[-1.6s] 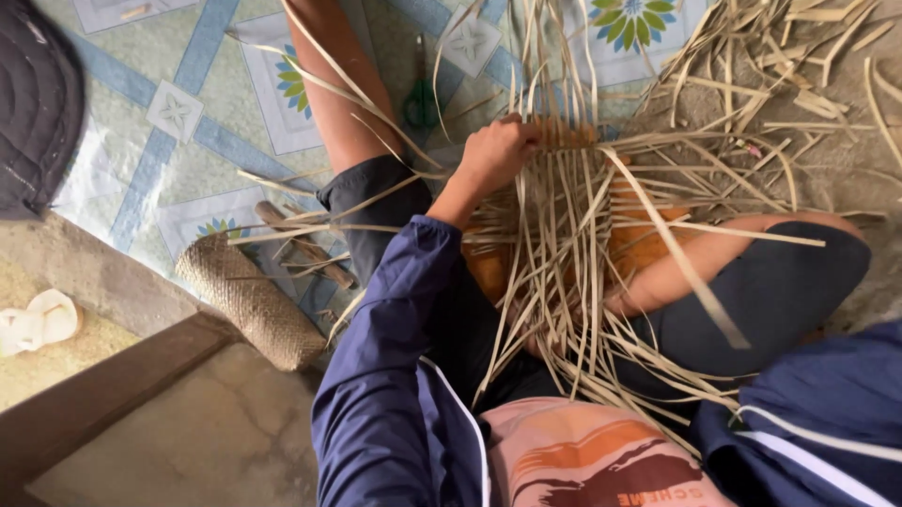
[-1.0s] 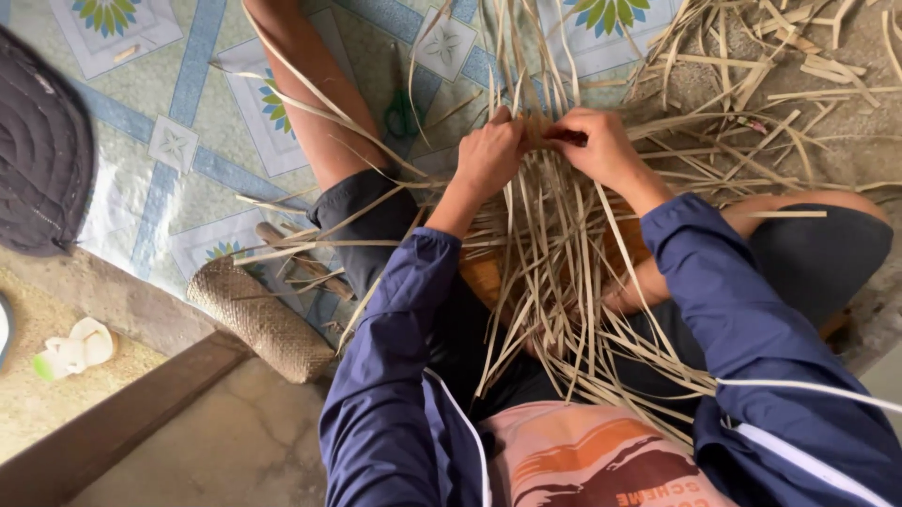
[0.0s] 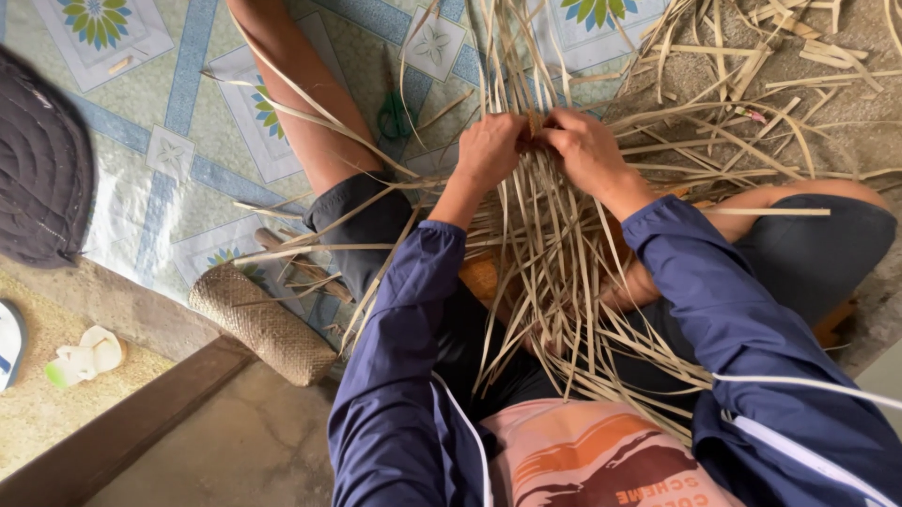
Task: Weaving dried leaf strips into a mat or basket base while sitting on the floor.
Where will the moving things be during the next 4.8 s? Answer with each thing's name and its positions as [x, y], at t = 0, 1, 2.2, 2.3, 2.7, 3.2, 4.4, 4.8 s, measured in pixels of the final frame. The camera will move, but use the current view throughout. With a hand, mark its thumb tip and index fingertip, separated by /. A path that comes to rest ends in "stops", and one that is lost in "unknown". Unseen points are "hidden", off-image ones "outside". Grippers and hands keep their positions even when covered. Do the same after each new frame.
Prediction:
left hand: [516, 142]/[519, 141] [330, 99]/[340, 93] [530, 137]/[526, 135] [528, 137]/[525, 135] [528, 149]/[527, 145] [541, 168]/[538, 143] [539, 142]/[538, 138] [535, 141]/[535, 137]

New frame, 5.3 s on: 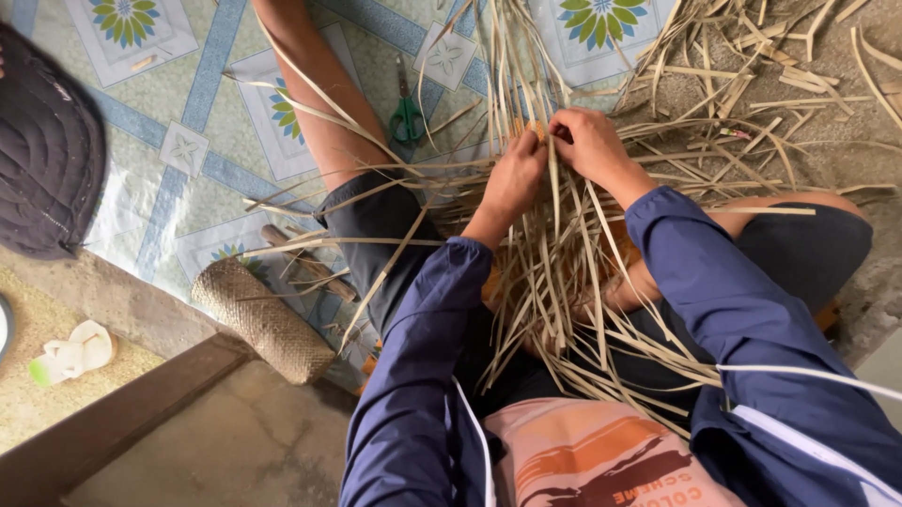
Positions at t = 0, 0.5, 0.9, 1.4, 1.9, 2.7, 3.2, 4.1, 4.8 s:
left hand: [544, 155]/[542, 159] [542, 170]/[546, 159] [542, 150]/[542, 141] [548, 142]/[546, 141] [546, 133]/[544, 132] [556, 167]/[558, 150] [552, 166]/[560, 150] [555, 140]/[552, 130] [550, 142]/[552, 138]
right hand: [548, 137]/[550, 132] [543, 84]/[545, 94] [539, 114]/[545, 114] [561, 159]/[560, 137] [555, 164]/[557, 134] [548, 125]/[559, 122] [563, 119]/[566, 119] [559, 128]/[559, 118] [565, 146]/[558, 130]

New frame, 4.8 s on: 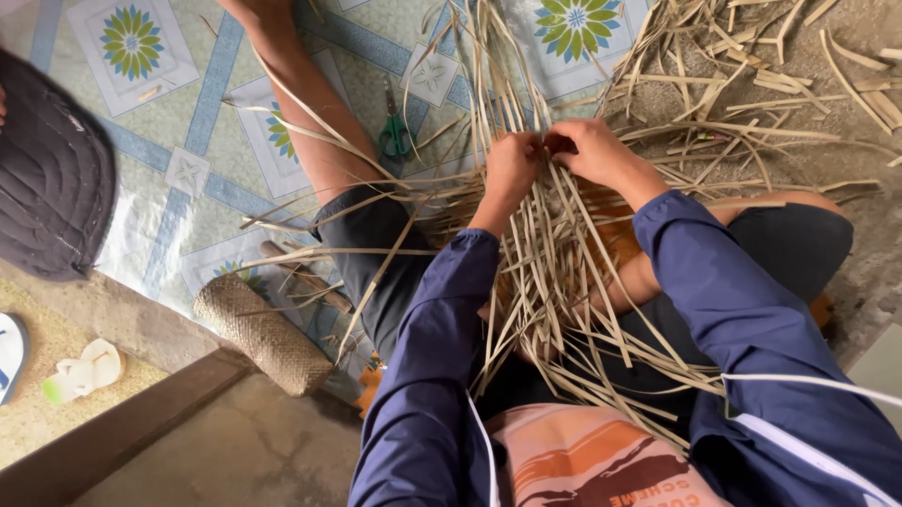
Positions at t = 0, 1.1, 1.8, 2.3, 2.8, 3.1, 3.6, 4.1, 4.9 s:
left hand: [537, 154]/[539, 150] [544, 179]/[544, 164] [541, 154]/[539, 134] [534, 151]/[535, 144] [529, 157]/[530, 151] [532, 159]/[531, 151] [537, 159]/[525, 140] [525, 153]/[528, 122] [536, 155]/[535, 151]
right hand: [551, 157]/[544, 142] [528, 54]/[544, 71] [548, 132]/[548, 128] [546, 147]/[547, 129] [548, 162]/[551, 144] [544, 138]/[544, 133] [546, 156]/[553, 146] stops

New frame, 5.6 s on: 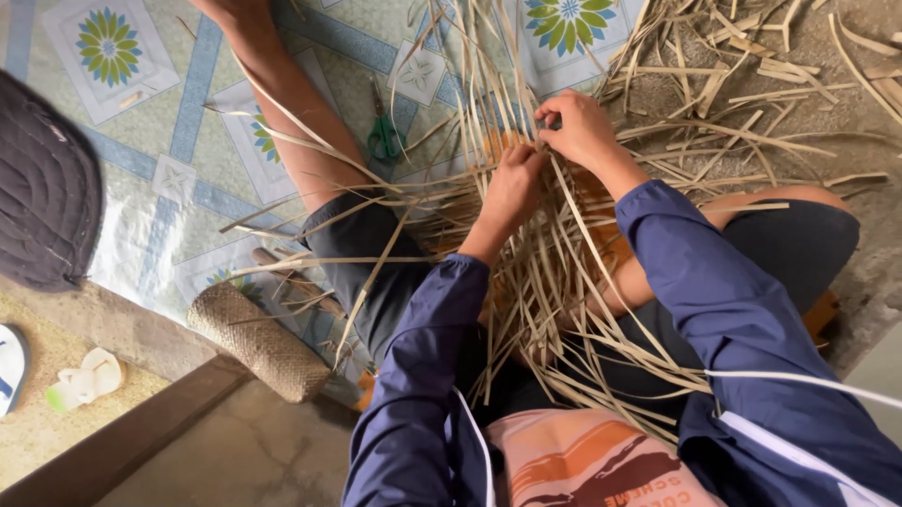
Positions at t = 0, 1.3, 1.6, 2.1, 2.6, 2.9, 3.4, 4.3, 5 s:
left hand: [536, 171]/[543, 155] [548, 177]/[548, 157] [550, 178]/[553, 156] [547, 150]/[541, 141] [544, 143]/[541, 141] [546, 151]/[545, 152] [563, 166]/[560, 159] [477, 187]/[476, 171] [472, 181]/[477, 178]
right hand: [546, 133]/[541, 122] [540, 128]/[545, 131] [544, 117]/[541, 101] [550, 134]/[546, 128] [557, 152]/[552, 139] [555, 146]/[557, 135] [550, 137]/[551, 124] [486, 182]/[482, 174] [485, 171]/[480, 162]

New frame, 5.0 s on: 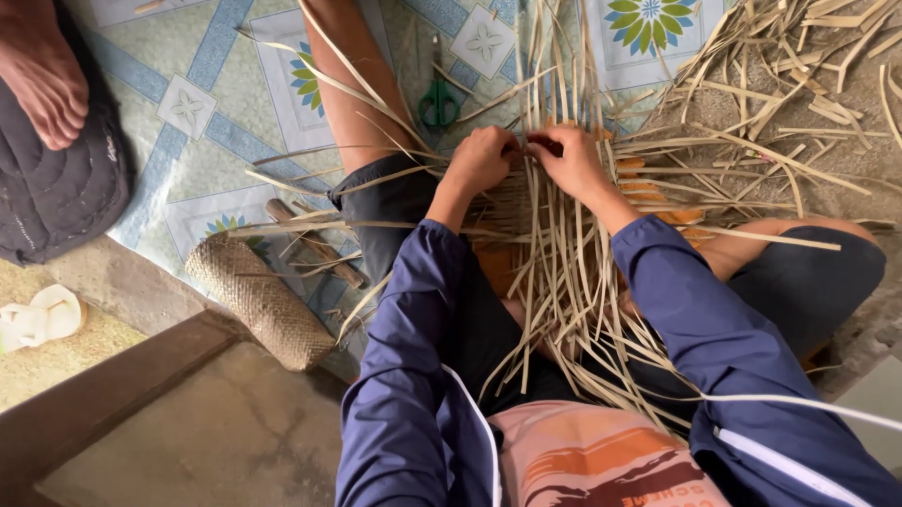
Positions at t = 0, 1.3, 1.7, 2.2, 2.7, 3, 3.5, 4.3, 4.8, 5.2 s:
left hand: [512, 155]/[516, 153] [526, 148]/[523, 157] [525, 151]/[519, 163] [527, 152]/[526, 151] [527, 159]/[525, 154] [528, 160]/[527, 155] [528, 154]/[525, 161] [531, 163]/[540, 154] [544, 160]/[537, 159] [541, 164]/[536, 165]
right hand: [530, 147]/[526, 137] [539, 172]/[540, 156] [537, 174]/[544, 154] [547, 159]/[537, 158] [539, 124]/[541, 119] [533, 136]/[532, 130] [542, 174]/[541, 173] [539, 143]/[541, 136] [547, 172]/[539, 172] [555, 170]/[551, 162]

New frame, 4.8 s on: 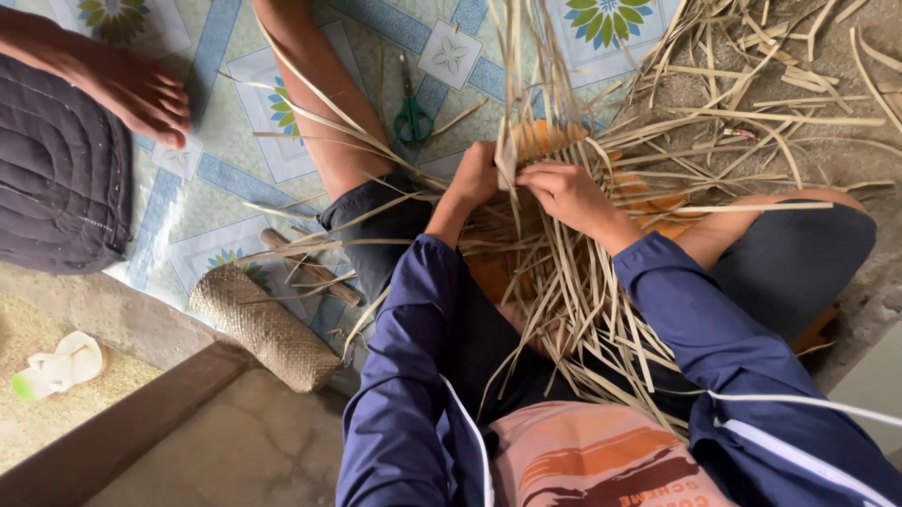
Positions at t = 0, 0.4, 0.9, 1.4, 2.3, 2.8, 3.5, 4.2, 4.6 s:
left hand: [524, 169]/[517, 168] [521, 173]/[517, 174] [520, 172]/[515, 168] [520, 172]/[520, 170] [525, 172]/[516, 179] [523, 181]/[516, 180] [530, 173]/[525, 163] [516, 124]/[512, 138] [427, 78]/[405, 72]
right hand: [527, 180]/[519, 181] [535, 177]/[531, 170] [527, 154]/[530, 110] [536, 178]/[529, 172] [534, 186]/[546, 183] [542, 191]/[539, 175] [518, 195]/[519, 182] [537, 321]/[553, 326] [555, 349]/[537, 326]

